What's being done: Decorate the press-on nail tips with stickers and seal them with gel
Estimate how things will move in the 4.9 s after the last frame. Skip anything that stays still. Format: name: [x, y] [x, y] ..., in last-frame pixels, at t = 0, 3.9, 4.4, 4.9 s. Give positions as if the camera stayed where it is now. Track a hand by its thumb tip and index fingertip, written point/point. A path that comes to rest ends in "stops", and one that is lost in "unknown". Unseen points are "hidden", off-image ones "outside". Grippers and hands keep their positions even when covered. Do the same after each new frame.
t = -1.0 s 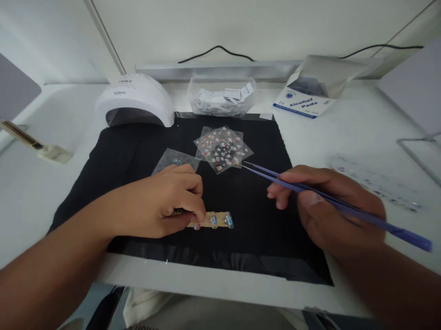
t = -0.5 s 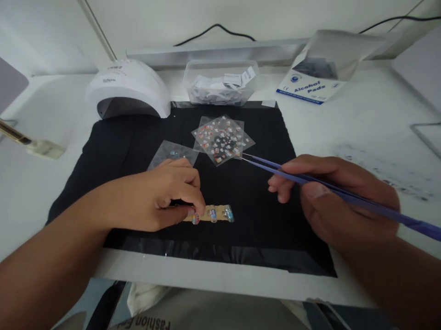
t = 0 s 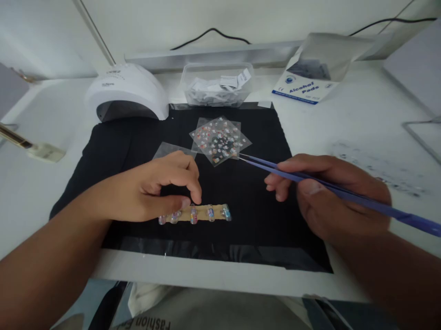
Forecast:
wooden strip with nail tips: hidden [36, 141] outside [109, 146]
left hand: [187, 196]/[198, 207] [36, 159]/[27, 154] outside [95, 162]/[93, 156]

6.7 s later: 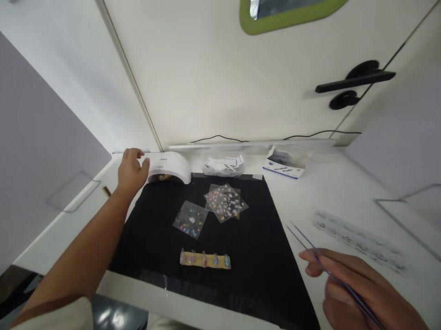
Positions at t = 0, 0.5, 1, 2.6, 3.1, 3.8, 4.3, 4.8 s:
purple tweezers: [331, 271] [328, 275] [333, 281] [303, 256] [301, 255] [298, 254] [299, 254] hidden
left hand: [151, 162]/[146, 154] [172, 159]/[170, 152] unknown
right hand: [321, 278]/[307, 261] [318, 268]/[303, 253] [304, 261]/[301, 248] [283, 243]/[278, 233] unknown

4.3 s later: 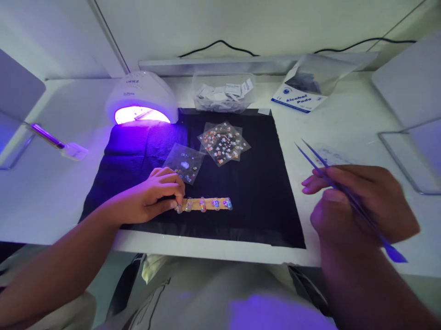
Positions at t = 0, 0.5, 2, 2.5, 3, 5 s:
purple tweezers: [345, 193] hidden [356, 198] [356, 198] [353, 197] hidden
left hand: [178, 201]/[179, 208] [180, 201]/[179, 208] [181, 202]/[182, 208] [178, 202]/[180, 208] [180, 199]/[184, 200] [191, 177]/[194, 182]

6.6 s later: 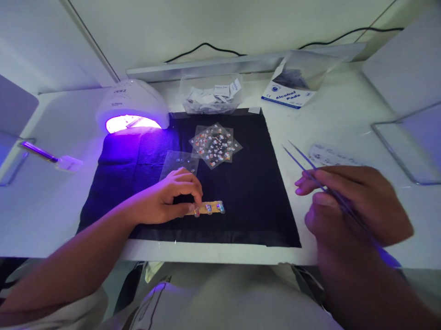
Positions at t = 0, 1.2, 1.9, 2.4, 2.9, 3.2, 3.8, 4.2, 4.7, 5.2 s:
purple tweezers: [336, 197] [341, 199] [276, 184] [260, 178] [244, 160] stops
cream gel bottle: [69, 163] [69, 163] [69, 163] [66, 165] [59, 164] [96, 185] [152, 193] [103, 157] [110, 159] [111, 161]
gold brush cap: [40, 152] [40, 152] [40, 152] [38, 152] [25, 151] [39, 164] [215, 145] [143, 198] [154, 190] [156, 183]
left hand: [198, 205]/[201, 208] [175, 182]/[172, 185] unknown
right hand: [309, 187]/[299, 177] [308, 186]/[300, 175] [269, 173]/[260, 164] [262, 170]/[248, 163] [258, 173]/[242, 164] [241, 187]/[219, 155] [214, 143]/[214, 146] [175, 199]/[175, 196] [175, 191]/[178, 193] [177, 186]/[178, 188]

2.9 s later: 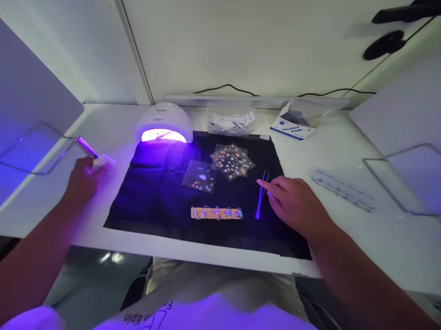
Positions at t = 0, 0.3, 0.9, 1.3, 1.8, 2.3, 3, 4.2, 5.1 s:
cream gel bottle: [103, 162] [162, 179] [203, 191] [161, 160] [162, 162] [164, 164] [165, 165] [166, 166] [175, 185]
gold brush cap: [87, 148] [156, 157] [270, 158] [205, 191] [203, 189] [202, 184] [202, 185] [207, 185] [226, 166]
left hand: [112, 164]/[107, 162] [166, 183]/[165, 182] [199, 198]/[196, 197] [167, 168]/[164, 171] [168, 170]/[165, 172] [168, 171]/[164, 174] [170, 173]/[166, 174] [170, 174]/[166, 174] [179, 197]/[170, 198]
right hand: [269, 190]/[255, 182] [269, 194]/[257, 167] [255, 159]/[253, 161] [208, 201]/[208, 199] [206, 196]/[207, 198] [207, 191]/[207, 193] [206, 191]/[207, 195] [210, 190]/[210, 195] [229, 172]/[224, 169]

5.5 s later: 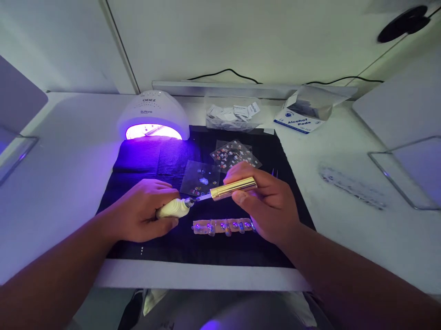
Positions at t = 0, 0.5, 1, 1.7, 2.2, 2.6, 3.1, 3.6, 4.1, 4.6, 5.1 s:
cream gel bottle: [174, 209] [177, 213] [163, 187] stops
gold brush cap: [234, 188] [223, 197] [222, 237] [227, 247] [228, 238] [224, 227] [226, 221] [231, 226] [231, 234] [230, 238] [234, 244]
left hand: [178, 216]/[167, 218] [178, 218]/[169, 219] [165, 193]/[154, 197] [165, 193]/[154, 197] [165, 192]/[155, 195] [164, 192]/[152, 197] stops
right hand: [229, 189]/[223, 187] [216, 198]/[214, 200] [214, 242]/[213, 231] [220, 244]/[221, 239] [221, 238]/[219, 231] [218, 228]/[218, 226] [219, 221]/[218, 220] [223, 226]/[222, 225] [226, 234]/[223, 232] [224, 241]/[220, 234] [227, 245]/[226, 240]

